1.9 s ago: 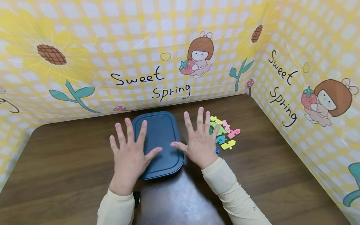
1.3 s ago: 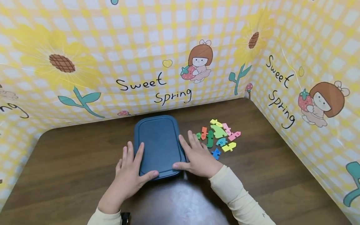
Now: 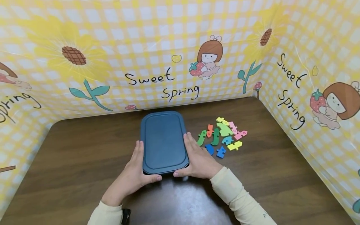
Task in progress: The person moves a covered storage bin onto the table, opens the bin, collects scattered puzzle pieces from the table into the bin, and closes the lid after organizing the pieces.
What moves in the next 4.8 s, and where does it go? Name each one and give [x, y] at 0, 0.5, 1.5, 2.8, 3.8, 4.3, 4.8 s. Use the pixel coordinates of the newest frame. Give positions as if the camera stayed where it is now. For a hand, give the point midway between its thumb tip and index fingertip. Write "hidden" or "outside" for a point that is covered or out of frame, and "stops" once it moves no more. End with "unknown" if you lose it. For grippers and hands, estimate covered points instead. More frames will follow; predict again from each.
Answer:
dark blue bin lid: [164, 142] [164, 141] hidden [144, 142] [102, 151] [84, 164] [89, 166]

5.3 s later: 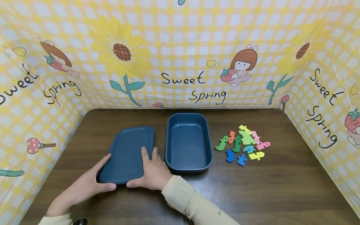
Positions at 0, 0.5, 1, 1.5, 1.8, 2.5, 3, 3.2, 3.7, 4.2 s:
left hand: [109, 167] [115, 167] [118, 166] [117, 166] [118, 164] [145, 148] [169, 147] [172, 149] stops
right hand: [130, 163] [133, 163] [135, 163] [134, 165] [131, 162] [152, 146] [187, 138] [200, 136] [236, 133] [259, 141]

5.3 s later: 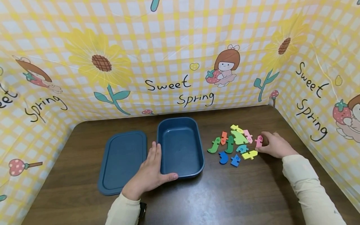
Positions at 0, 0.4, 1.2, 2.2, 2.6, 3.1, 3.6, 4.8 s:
pink puzzle piece: [259, 142] [259, 142] [258, 136] [234, 133] [220, 130] [207, 128] [193, 126] [167, 126]
right hand: [251, 140] [251, 141] [249, 136] [225, 132] [212, 130] [199, 129] [186, 125] [160, 126]

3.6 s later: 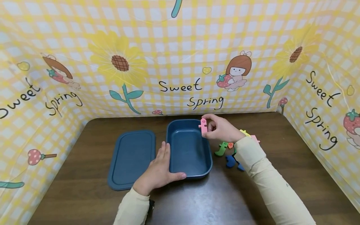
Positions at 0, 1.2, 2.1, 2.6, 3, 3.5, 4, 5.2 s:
pink puzzle piece: [204, 127] [178, 126] [175, 129] [176, 131] [176, 132] [177, 138] stops
right hand: [196, 126] [170, 126] [169, 129] [169, 130] [169, 132] [169, 133] [172, 118] [222, 148]

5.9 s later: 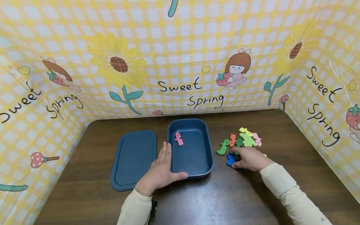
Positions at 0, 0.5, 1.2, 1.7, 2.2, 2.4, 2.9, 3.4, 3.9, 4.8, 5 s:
rounded blue puzzle piece: [231, 160] [228, 156] [220, 147] [211, 144] [202, 138] [199, 136] [195, 132] [191, 129] [189, 128] [187, 136] [187, 136]
right hand: [222, 159] [221, 157] [214, 148] [206, 145] [197, 140] [194, 137] [189, 133] [187, 131] [184, 129] [183, 126] [186, 125]

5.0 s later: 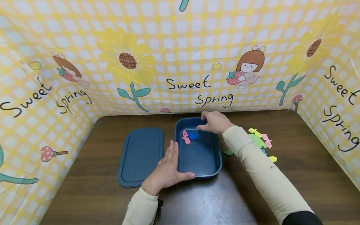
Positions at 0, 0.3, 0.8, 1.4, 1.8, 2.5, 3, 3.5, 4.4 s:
right hand: [194, 124] [205, 122] [224, 132] [227, 145] [223, 146] [219, 146] [220, 146] [220, 142] [223, 144]

